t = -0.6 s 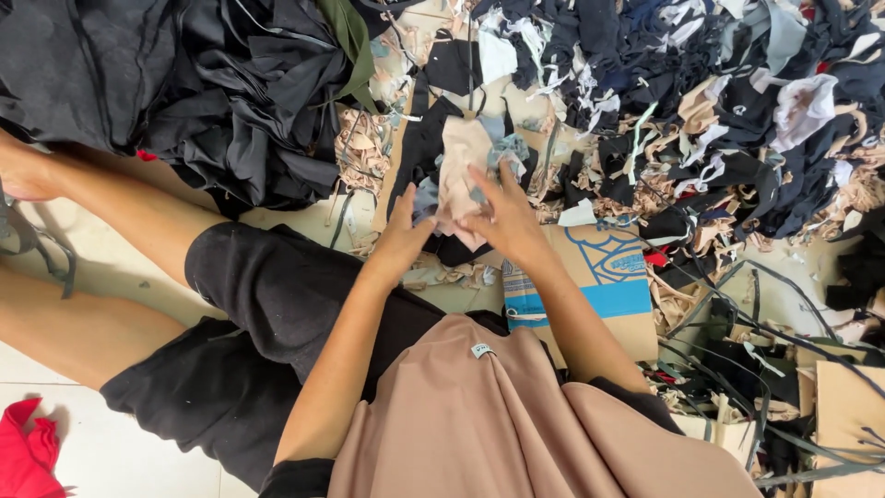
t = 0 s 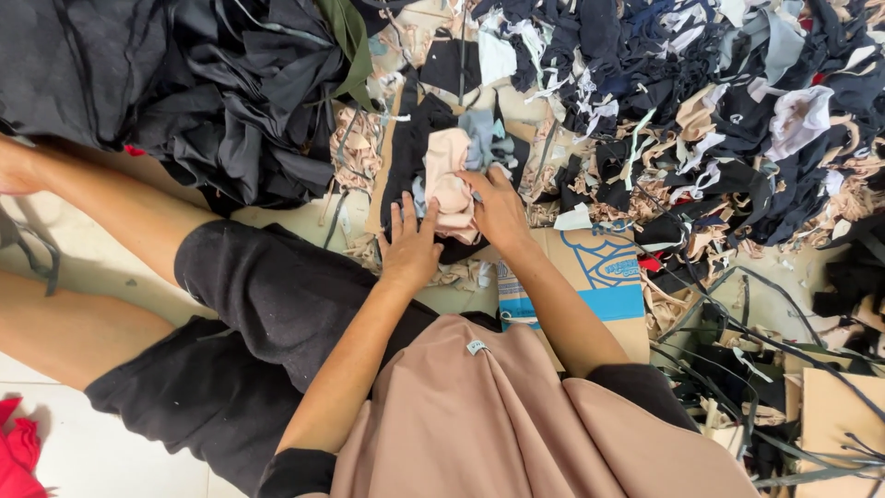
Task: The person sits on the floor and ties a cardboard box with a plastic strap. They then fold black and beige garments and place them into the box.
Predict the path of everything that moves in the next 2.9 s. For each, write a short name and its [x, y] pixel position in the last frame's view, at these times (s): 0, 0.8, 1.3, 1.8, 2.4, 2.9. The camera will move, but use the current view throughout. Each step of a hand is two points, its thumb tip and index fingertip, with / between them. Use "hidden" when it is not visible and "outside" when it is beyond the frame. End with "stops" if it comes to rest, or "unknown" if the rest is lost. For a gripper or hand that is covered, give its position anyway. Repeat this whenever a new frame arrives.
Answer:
blue-gray fabric scrap: [485, 140] [485, 140] [469, 141] [471, 132] [462, 125] [458, 131]
left hand: [442, 244]/[434, 204] [435, 242]/[424, 194] [428, 242]/[418, 200] [428, 241]/[429, 190] [427, 234]/[422, 183] [427, 253]/[422, 200]
right hand: [476, 201]/[461, 177] [468, 207]/[451, 167] [490, 163]/[483, 147] [498, 106]/[491, 93] [438, 181]/[440, 138] [431, 194]/[432, 160]

